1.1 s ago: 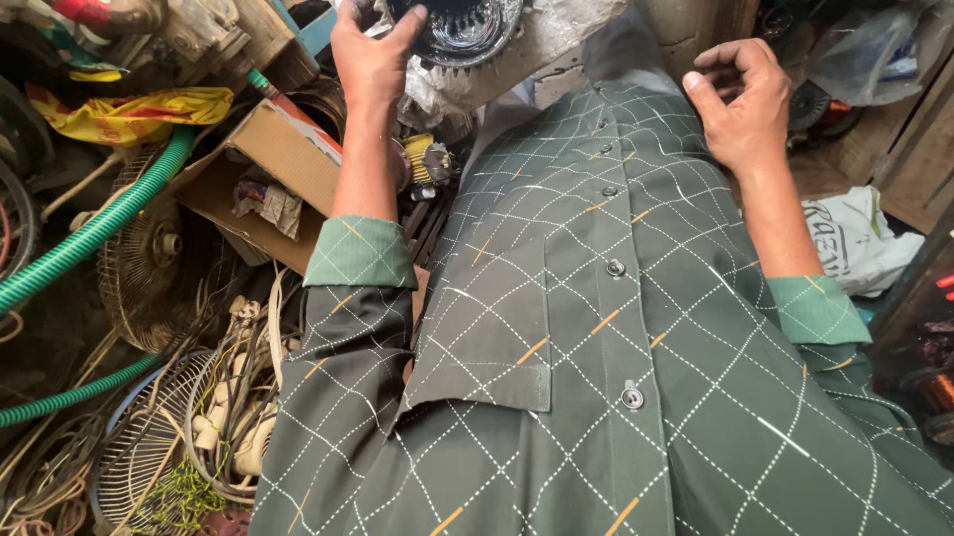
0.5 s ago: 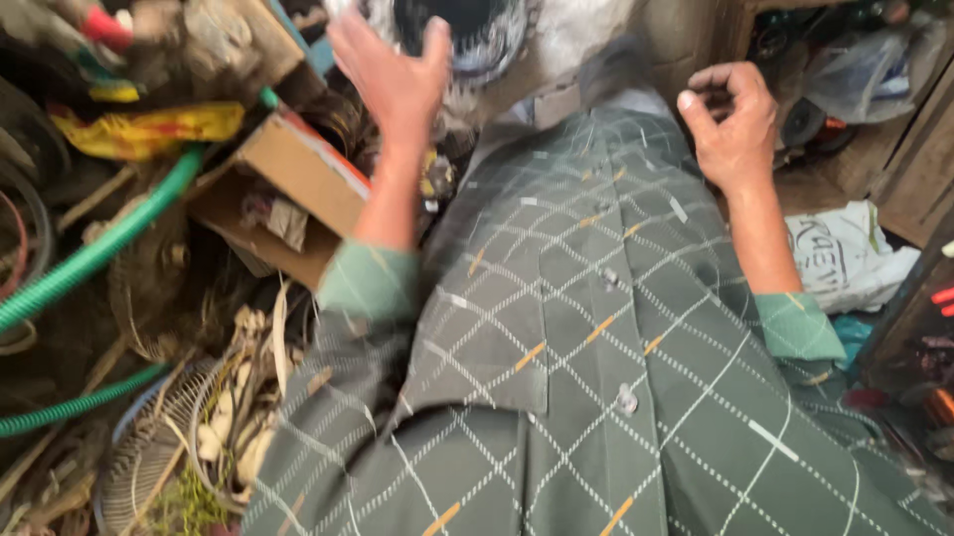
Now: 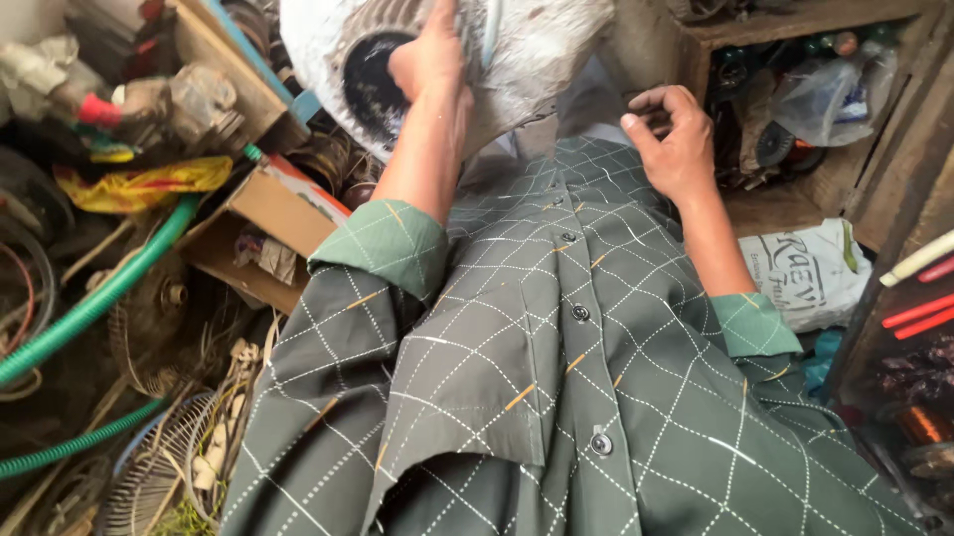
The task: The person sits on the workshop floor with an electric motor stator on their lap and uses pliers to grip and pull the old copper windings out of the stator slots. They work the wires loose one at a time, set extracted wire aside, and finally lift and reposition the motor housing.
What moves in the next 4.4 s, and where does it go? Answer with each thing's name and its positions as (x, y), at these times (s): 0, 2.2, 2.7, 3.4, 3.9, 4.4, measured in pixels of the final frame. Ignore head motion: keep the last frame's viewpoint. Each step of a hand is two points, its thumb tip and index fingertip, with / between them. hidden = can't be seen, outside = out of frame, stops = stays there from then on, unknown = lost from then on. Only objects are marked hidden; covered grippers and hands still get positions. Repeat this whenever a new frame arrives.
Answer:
ribbed metal motor housing: (400, 67) (366, 141) (368, 141) (368, 139) (367, 123) (358, 104)
left hand: outside/(437, 44) (292, 169)/(321, 146) (292, 165)/(323, 142) (290, 159)/(319, 131) (313, 127)/(340, 108) (289, 96)/(320, 74)
right hand: (629, 118)/(639, 108) (461, 84)/(449, 70) unknown

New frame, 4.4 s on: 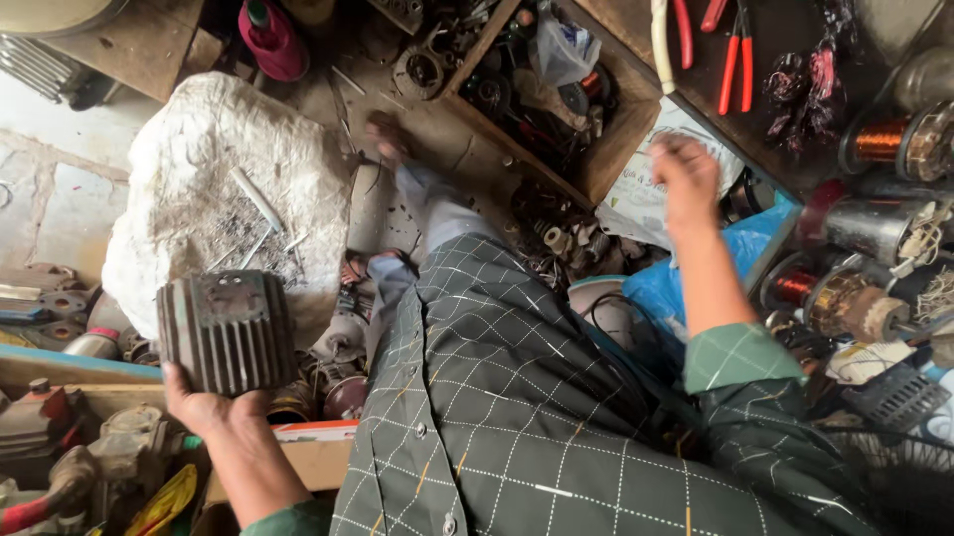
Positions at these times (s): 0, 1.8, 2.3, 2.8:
left hand: (163, 369)/(183, 335) (181, 365)/(195, 338) (192, 379)/(209, 355) (195, 379)/(217, 358)
right hand: (655, 152)/(654, 145) (544, 85)/(541, 72) unknown

